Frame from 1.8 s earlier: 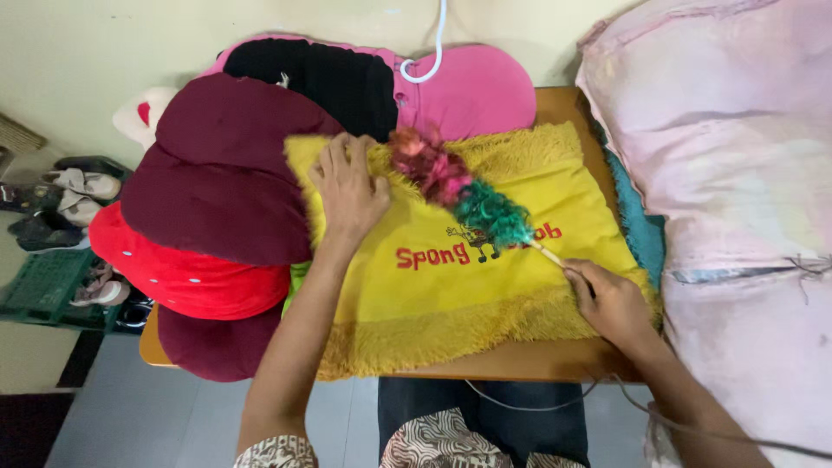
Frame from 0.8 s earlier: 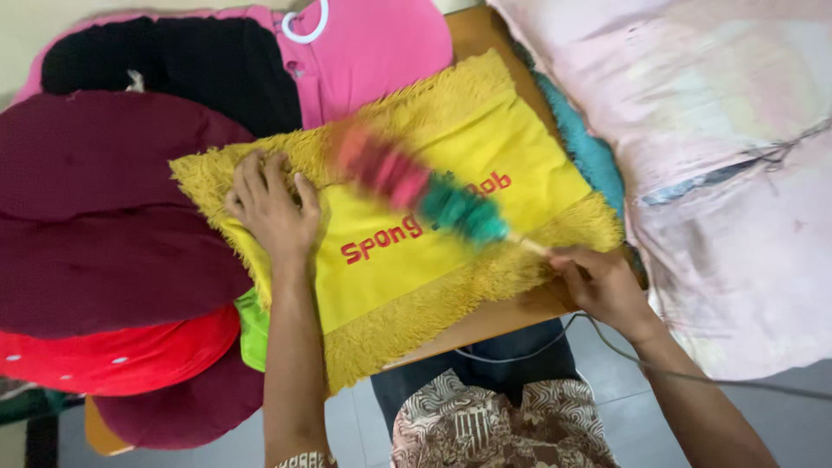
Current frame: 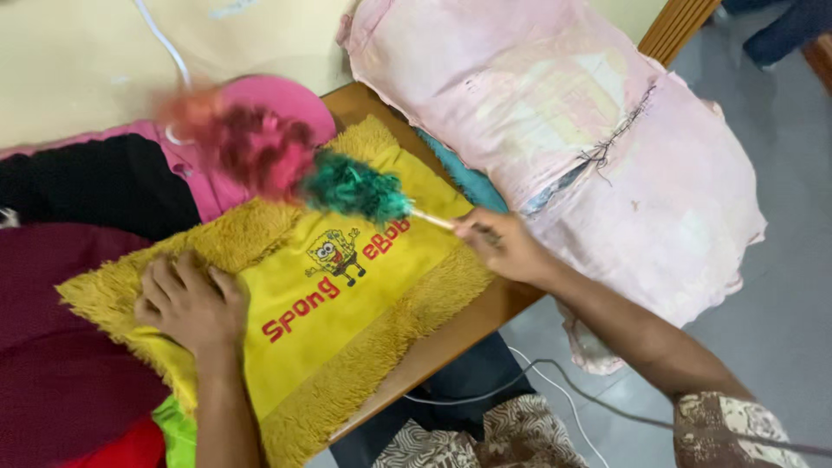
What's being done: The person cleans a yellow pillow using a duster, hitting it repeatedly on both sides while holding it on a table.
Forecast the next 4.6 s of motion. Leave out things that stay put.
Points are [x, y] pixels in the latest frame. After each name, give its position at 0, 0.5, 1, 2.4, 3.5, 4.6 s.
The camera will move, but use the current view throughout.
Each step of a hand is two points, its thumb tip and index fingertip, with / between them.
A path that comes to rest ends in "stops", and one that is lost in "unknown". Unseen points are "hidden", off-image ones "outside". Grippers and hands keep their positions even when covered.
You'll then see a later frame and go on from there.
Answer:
yellow furry SpongeBob pillow: [318, 279] [339, 286] [346, 295] [342, 289] [341, 289] [347, 293]
pink and green feather duster: [312, 175] [268, 195] [305, 246] [320, 281] [310, 286] [324, 333]
left hand: [215, 268]/[191, 259] [125, 282]/[113, 277] [123, 300]/[110, 292] [121, 292]/[109, 287] [122, 286]/[114, 281] [127, 285]/[124, 280]
right hand: [461, 236]/[456, 232] [412, 192]/[430, 192] [407, 215]/[436, 213] [423, 240]/[450, 224] [423, 227]/[448, 217] [420, 234]/[436, 226]

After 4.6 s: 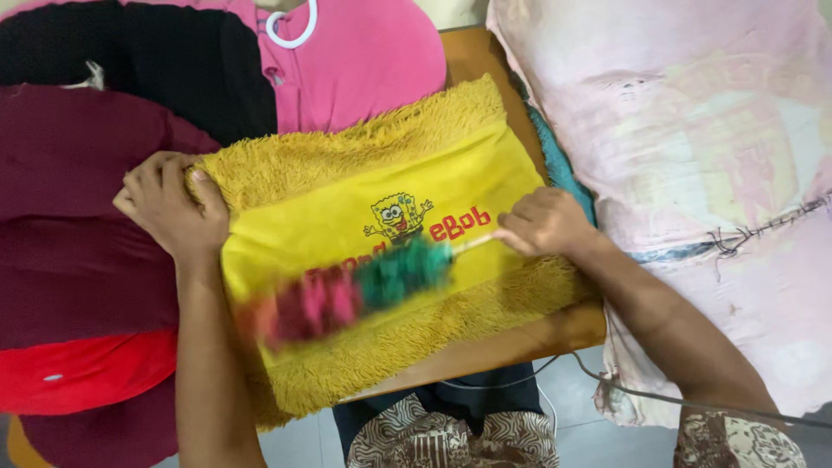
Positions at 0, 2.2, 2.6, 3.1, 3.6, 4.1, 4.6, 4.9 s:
yellow furry SpongeBob pillow: [397, 254] hidden [323, 234] [442, 284] [437, 265] [438, 251] [439, 251] [433, 240]
pink and green feather duster: [364, 286] [411, 76] [553, 32] [392, 137] [389, 142] [398, 128] [442, 142] [430, 128]
right hand: [494, 222]/[513, 220] [533, 171]/[538, 180] [580, 154]/[562, 165] [518, 186]/[524, 192] [503, 190]/[520, 188] [528, 157]/[535, 146] [570, 199]/[574, 182] [550, 210]/[557, 192]

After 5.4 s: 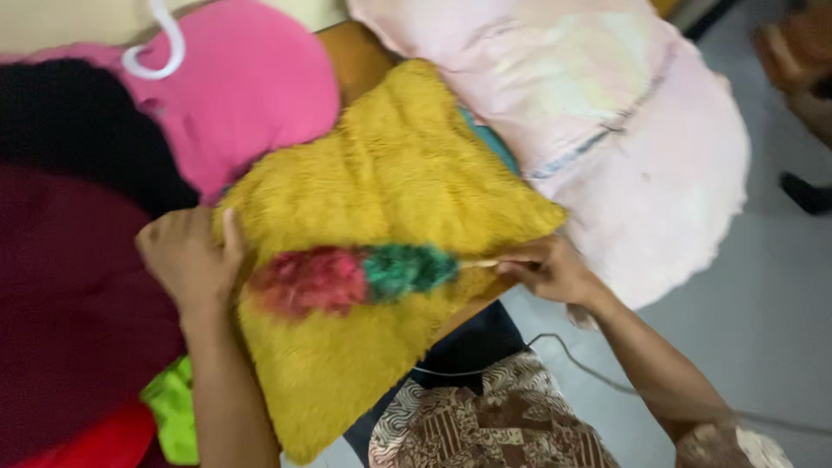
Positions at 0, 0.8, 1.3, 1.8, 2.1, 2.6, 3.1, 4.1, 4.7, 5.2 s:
yellow furry SpongeBob pillow: [377, 234] [367, 262] [365, 262] [366, 259] [356, 263] [359, 272] [361, 273] [366, 259] [352, 282] [359, 270]
pink and green feather duster: [369, 274] [402, 185] [407, 150] [358, 270] [352, 272] [426, 132] [353, 258] [340, 221] [317, 133] [305, 208]
left hand: [229, 213]/[211, 224] [199, 229]/[194, 229] [199, 227]/[193, 226] [202, 225]/[196, 228] [227, 234]/[224, 232] [199, 234]/[190, 231] [192, 231]/[185, 229] [185, 242]/[182, 238] [182, 256]/[173, 263] [141, 251]/[123, 255]
right hand: [507, 270]/[500, 261] [508, 234]/[503, 236] [512, 223]/[517, 233] [485, 243]/[481, 239] [481, 243]/[482, 240] [514, 208]/[518, 214] [488, 238]/[486, 233] [466, 244]/[469, 241] [449, 194]/[450, 195] [422, 204]/[437, 208]

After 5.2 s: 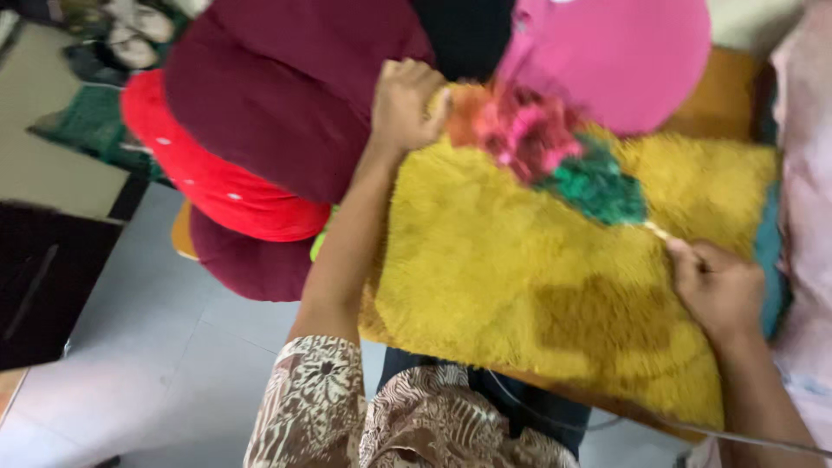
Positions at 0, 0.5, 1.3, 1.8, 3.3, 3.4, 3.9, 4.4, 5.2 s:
pink and green feather duster: [566, 162] [501, 255] [543, 201] [618, 123] [539, 186] [540, 185] [547, 183] [547, 163] [553, 163]
left hand: [450, 97]/[437, 91] [440, 81]/[435, 63] [437, 77]/[429, 71] [437, 78]/[429, 72] [438, 74]/[431, 70] [437, 74]/[431, 69] [438, 75]/[432, 69] [449, 70]/[438, 64] [555, 158]/[536, 137]
right hand: [673, 247]/[680, 264] [629, 266]/[670, 267] [671, 232]/[679, 257] [706, 222]/[697, 249] [661, 241]/[683, 255] [659, 239]/[677, 244] [665, 237]/[705, 252] [653, 241]/[672, 262] [660, 233]/[683, 254]

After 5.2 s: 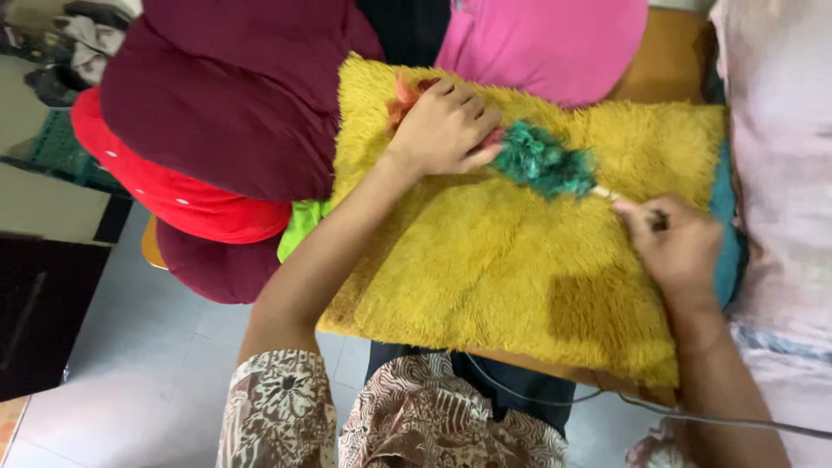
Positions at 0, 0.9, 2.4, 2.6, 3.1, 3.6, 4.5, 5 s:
yellow furry SpongeBob pillow: [520, 224] [520, 224] [528, 208] [532, 210] [529, 208] [530, 210] [524, 214] [529, 199]
pink and green feather duster: [504, 146] [472, 155] [744, 125] [659, 143] [623, 169] [655, 163] [670, 127] [765, 142]
left hand: [503, 141]/[484, 121] [465, 135]/[452, 136] [361, 65]/[379, 82] [368, 62]/[380, 82] [369, 62]/[373, 88] [375, 58]/[373, 87] [436, 119]/[409, 76] [393, 96]/[365, 97]
right hand: [618, 204]/[644, 221] [600, 220]/[623, 212] [739, 296]/[737, 275] [715, 295]/[723, 279] [692, 305]/[696, 288] [702, 307]/[709, 298] [670, 255]/[689, 271] [691, 270]/[702, 285]

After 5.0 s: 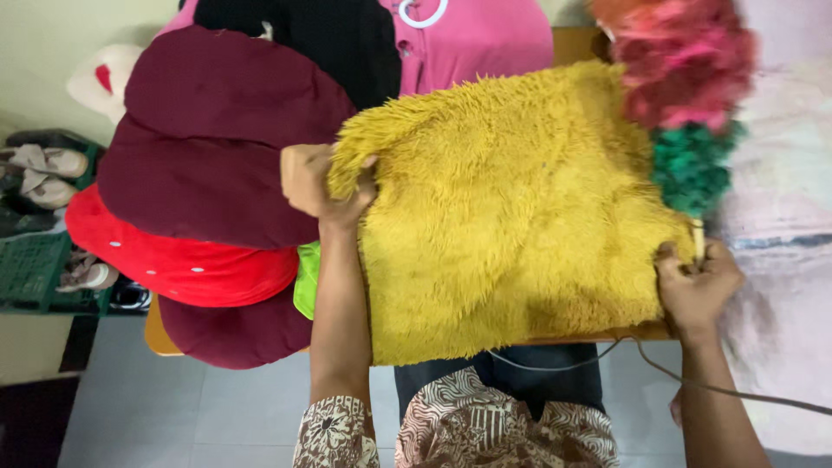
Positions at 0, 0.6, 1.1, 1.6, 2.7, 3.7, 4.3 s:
yellow furry SpongeBob pillow: [507, 211] [469, 179] [468, 165] [463, 176] [482, 212] [457, 163] [459, 160]
pink and green feather duster: [686, 120] [533, 112] [648, 75] [547, 103] [432, 220] [497, 163] [504, 181]
left hand: [365, 148]/[340, 154] [338, 105]/[300, 97] [476, 174]/[471, 127] [471, 171]/[467, 141] [377, 294]/[373, 294] [345, 114]/[345, 111] [345, 122]/[349, 113]
right hand: [662, 241]/[676, 253] [605, 217]/[607, 208] [647, 210]/[652, 195] [619, 211]/[618, 194] [567, 284]/[560, 276] [649, 183]/[663, 170] [650, 180]/[679, 173]

